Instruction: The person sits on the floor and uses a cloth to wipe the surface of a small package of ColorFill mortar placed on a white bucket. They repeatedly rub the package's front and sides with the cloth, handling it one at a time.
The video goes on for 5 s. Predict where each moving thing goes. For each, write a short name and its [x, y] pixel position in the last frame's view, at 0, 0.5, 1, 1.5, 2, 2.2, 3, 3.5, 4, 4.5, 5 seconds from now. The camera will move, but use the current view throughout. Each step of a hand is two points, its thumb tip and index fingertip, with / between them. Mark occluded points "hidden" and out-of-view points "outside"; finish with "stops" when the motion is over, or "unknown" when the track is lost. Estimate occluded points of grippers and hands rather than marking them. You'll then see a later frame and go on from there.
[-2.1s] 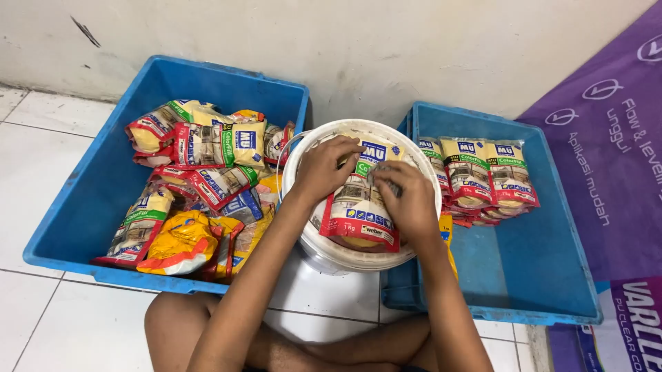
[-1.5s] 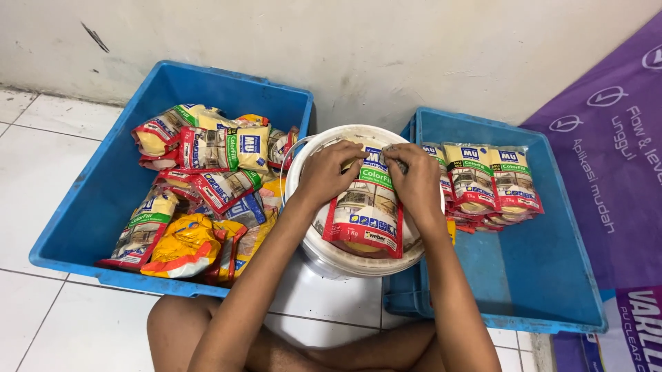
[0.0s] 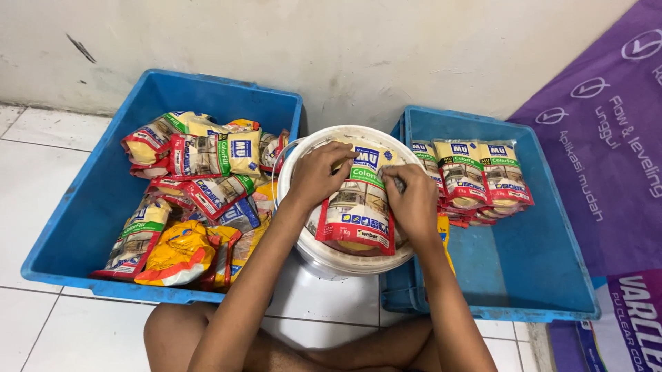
gray patterned cloth: [393, 181] [395, 185] [396, 187] [395, 177] [398, 190] [393, 225] [386, 167] [369, 221] [391, 210] [378, 237] [375, 239]
right hand: [388, 179]/[383, 172] [388, 183]/[385, 178] [388, 185]/[383, 180] [388, 177]/[385, 174] [389, 190]/[384, 185] [381, 228]/[374, 222] [379, 171]/[375, 165] [355, 227]/[352, 222] [378, 209]/[374, 203] [364, 232]/[361, 226] [360, 237]/[357, 233]

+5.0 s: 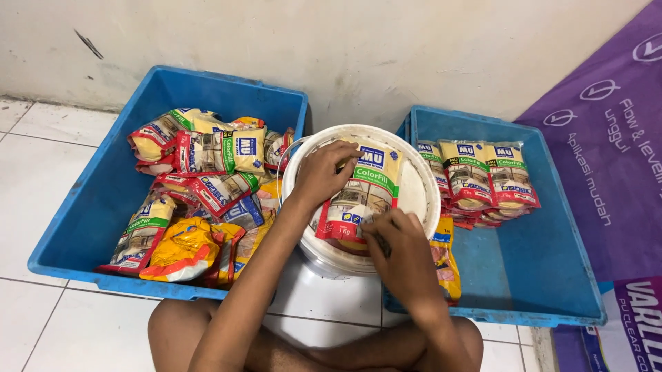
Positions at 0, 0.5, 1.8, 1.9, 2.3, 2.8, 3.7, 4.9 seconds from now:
gray patterned cloth: [380, 239] [365, 156] [351, 140] [349, 132] [348, 140] [341, 137] [338, 219] [346, 210]
left hand: [355, 161]/[361, 158] [333, 149]/[357, 133] [332, 143]/[344, 134] [332, 142]/[344, 133] [336, 139]/[342, 132] [332, 133]/[336, 128] [330, 134]/[355, 143] [332, 135]/[355, 147]
right hand: [364, 236]/[361, 232] [365, 160]/[363, 157] [349, 142]/[345, 139] [349, 137]/[346, 127] [347, 144]/[345, 140] [340, 141]/[341, 141] [325, 229]/[318, 227] [333, 214]/[325, 211]

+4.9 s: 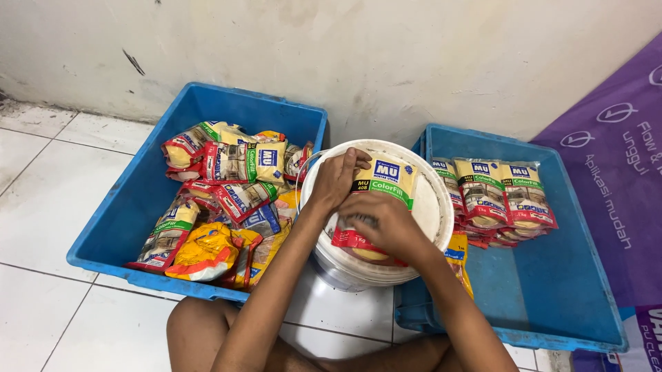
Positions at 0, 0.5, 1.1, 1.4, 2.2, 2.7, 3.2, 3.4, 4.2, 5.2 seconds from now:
gray patterned cloth: [361, 219] [385, 176] [388, 170] [401, 164] [387, 162] [375, 158] [365, 163] [368, 153] [396, 157] [384, 156]
left hand: [350, 149]/[372, 161] [374, 166]/[375, 162] [372, 168]/[377, 162] [371, 168]/[377, 153] [352, 149]/[361, 147] [351, 148]/[359, 149] [350, 147]/[355, 148] [355, 149]/[356, 147] [365, 155]/[369, 154] [366, 156]/[369, 154]
right hand: [349, 223]/[341, 219] [374, 186]/[383, 159] [376, 180]/[386, 156] [398, 168]/[401, 154] [387, 167]/[380, 156] [376, 160]/[368, 154] [359, 166]/[351, 158] [360, 159]/[356, 152] [397, 158]/[391, 152] [381, 157]/[375, 153]

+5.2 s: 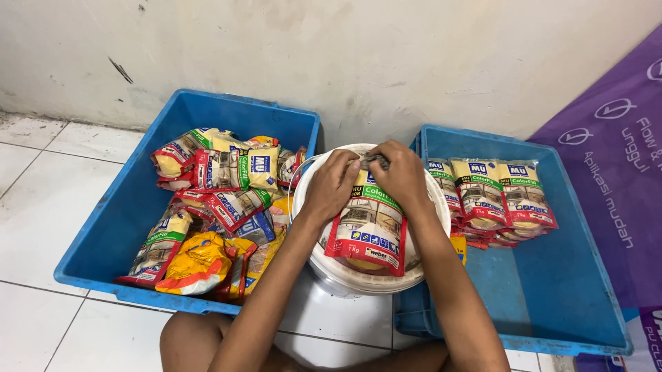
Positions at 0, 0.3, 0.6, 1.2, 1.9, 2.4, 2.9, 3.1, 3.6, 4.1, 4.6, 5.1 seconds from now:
gray patterned cloth: [376, 161] [387, 162] [388, 161] [387, 160] [389, 160] [389, 161] [379, 164] [379, 160] [389, 164] [376, 160] [371, 163] [364, 168]
left hand: [357, 162]/[360, 160] [359, 163]/[363, 165] [364, 168]/[369, 176] [365, 182]/[371, 171] [365, 183]/[372, 171] [370, 183]/[369, 173] [370, 186]/[371, 173] [368, 187]/[369, 173] [370, 200]/[365, 178] [368, 207]/[360, 180] stops
right hand: [373, 162]/[367, 158] [386, 163]/[379, 159] [388, 164]/[382, 157] [386, 164]/[379, 155] [386, 164]/[381, 154] [386, 163]/[382, 154] [375, 167]/[369, 156] [376, 161]/[371, 153] [385, 165]/[383, 160] [372, 164]/[366, 154] [368, 164]/[363, 155] [364, 168]/[355, 160]

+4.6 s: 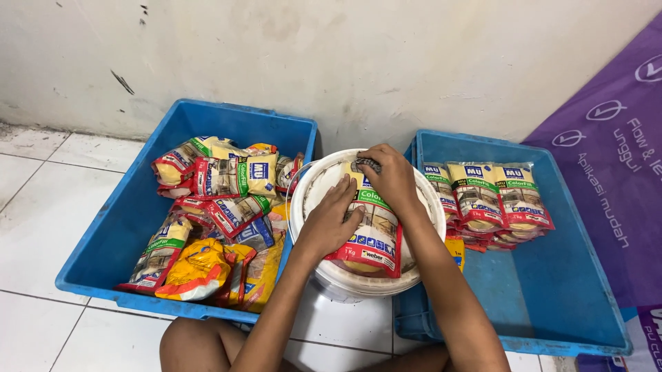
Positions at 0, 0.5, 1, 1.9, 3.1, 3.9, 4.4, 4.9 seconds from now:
gray patterned cloth: [366, 165] [359, 170] [356, 167] [368, 156] [398, 195] [393, 184] [396, 174] [405, 220]
right hand: [363, 167]/[358, 157] [359, 170]/[351, 162] [355, 169]/[347, 166] [368, 162]/[366, 154] [395, 201]/[394, 183] [388, 190]/[386, 175] [393, 180]/[389, 167] [398, 227]/[393, 210]

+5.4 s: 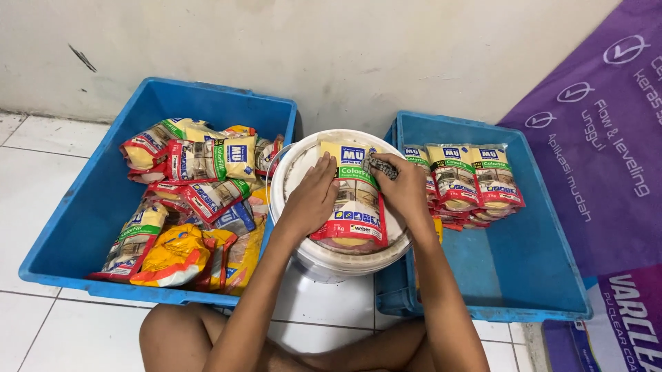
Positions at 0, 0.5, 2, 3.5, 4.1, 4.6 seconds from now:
gray patterned cloth: [382, 166] [385, 217] [385, 231] [390, 220] [381, 231] [338, 230]
right hand: [373, 171]/[371, 155] [383, 223]/[373, 208] [390, 236]/[377, 217] [389, 225]/[381, 217] [377, 232]/[374, 216] [338, 247]/[326, 224]

